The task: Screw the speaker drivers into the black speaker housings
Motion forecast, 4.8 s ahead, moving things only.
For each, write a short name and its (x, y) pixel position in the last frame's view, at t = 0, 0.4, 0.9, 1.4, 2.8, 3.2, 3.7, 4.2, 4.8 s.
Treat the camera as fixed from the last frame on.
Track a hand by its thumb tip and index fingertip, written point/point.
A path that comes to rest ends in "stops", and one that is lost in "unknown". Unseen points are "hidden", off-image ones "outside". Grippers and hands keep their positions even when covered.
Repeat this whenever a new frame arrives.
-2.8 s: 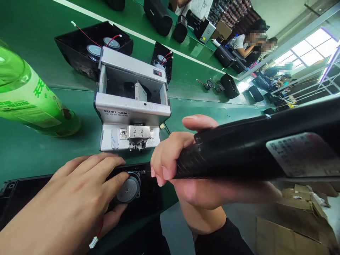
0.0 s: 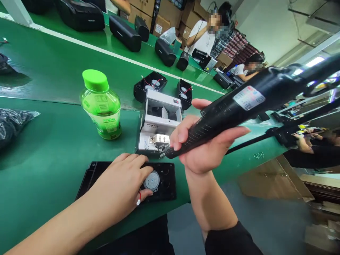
black electric screwdriver: (231, 113) (238, 114) (215, 110) (307, 188) (212, 215) (221, 233) (269, 172) (219, 120) (184, 164)
black speaker housing with two drivers: (129, 181) (128, 181) (127, 180) (128, 176) (125, 180) (127, 180) (129, 187) stops
left hand: (143, 189)/(149, 177) (142, 188)/(149, 176) (139, 187)/(149, 174) (138, 184)/(148, 175) (141, 189)/(147, 178) (141, 189)/(147, 177) (141, 193)/(148, 183) (137, 225)/(145, 202) (131, 221)/(140, 204)
right hand: (275, 118)/(199, 105) (283, 123)/(201, 107) (231, 115)/(191, 98) outside/(245, 147) (210, 193)/(193, 190) (218, 227)/(188, 197) unknown

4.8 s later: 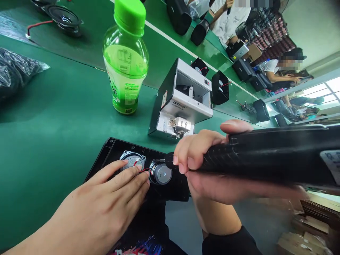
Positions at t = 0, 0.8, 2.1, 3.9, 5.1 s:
black electric screwdriver: (268, 156) (249, 165) hidden hidden hidden
black speaker housing with two drivers: (141, 170) (140, 172) (145, 170) (146, 177) (143, 173)
left hand: (141, 202)/(150, 187) (140, 201)/(150, 187) (137, 195)/(141, 180) (145, 199)/(160, 187) (125, 171)/(142, 160)

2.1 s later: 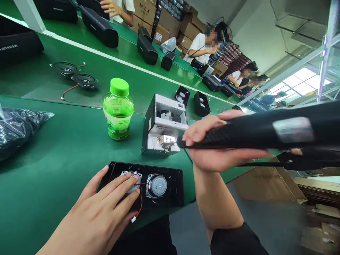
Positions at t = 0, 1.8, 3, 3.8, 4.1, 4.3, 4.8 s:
black electric screwdriver: (260, 132) hidden (192, 236) (226, 204) (291, 146) (242, 123) (260, 138)
left hand: (138, 209)/(140, 196) (145, 210)/(156, 196) (126, 190)/(139, 177) (126, 187)/(132, 176) (122, 187)/(131, 176) (124, 191)/(131, 181) (124, 192)/(132, 179)

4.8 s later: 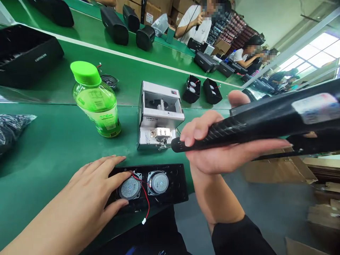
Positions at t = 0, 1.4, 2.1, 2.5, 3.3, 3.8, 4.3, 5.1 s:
black electric screwdriver: (268, 120) (191, 140) (179, 145) (175, 155) (254, 110) (229, 110) hidden (175, 227)
left hand: (121, 190)/(129, 176) (124, 192)/(130, 182) (130, 193)/(133, 180) (129, 194)/(131, 180) (128, 194)/(129, 181) (128, 193)/(130, 180) (126, 192)/(135, 177) (127, 193)/(135, 181)

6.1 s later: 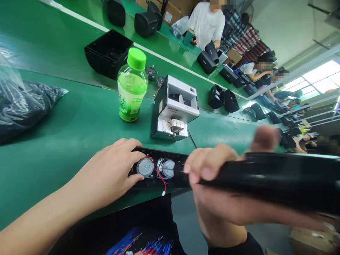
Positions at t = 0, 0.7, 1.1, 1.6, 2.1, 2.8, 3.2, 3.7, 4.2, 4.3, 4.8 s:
black electric screwdriver: (271, 178) (257, 87) (231, 116) (184, 120) (183, 119) (188, 123) (275, 111) (254, 91) (199, 202) (185, 204) (168, 191)
left hand: (137, 172)/(144, 161) (139, 190)/(131, 142) (143, 189)/(136, 142) (148, 189)/(137, 142) (146, 189)/(136, 142) (147, 190)/(138, 143) (142, 187)/(136, 143) (141, 186)/(134, 143) (146, 188)/(139, 142) (147, 188)/(140, 142) (149, 192)/(143, 142)

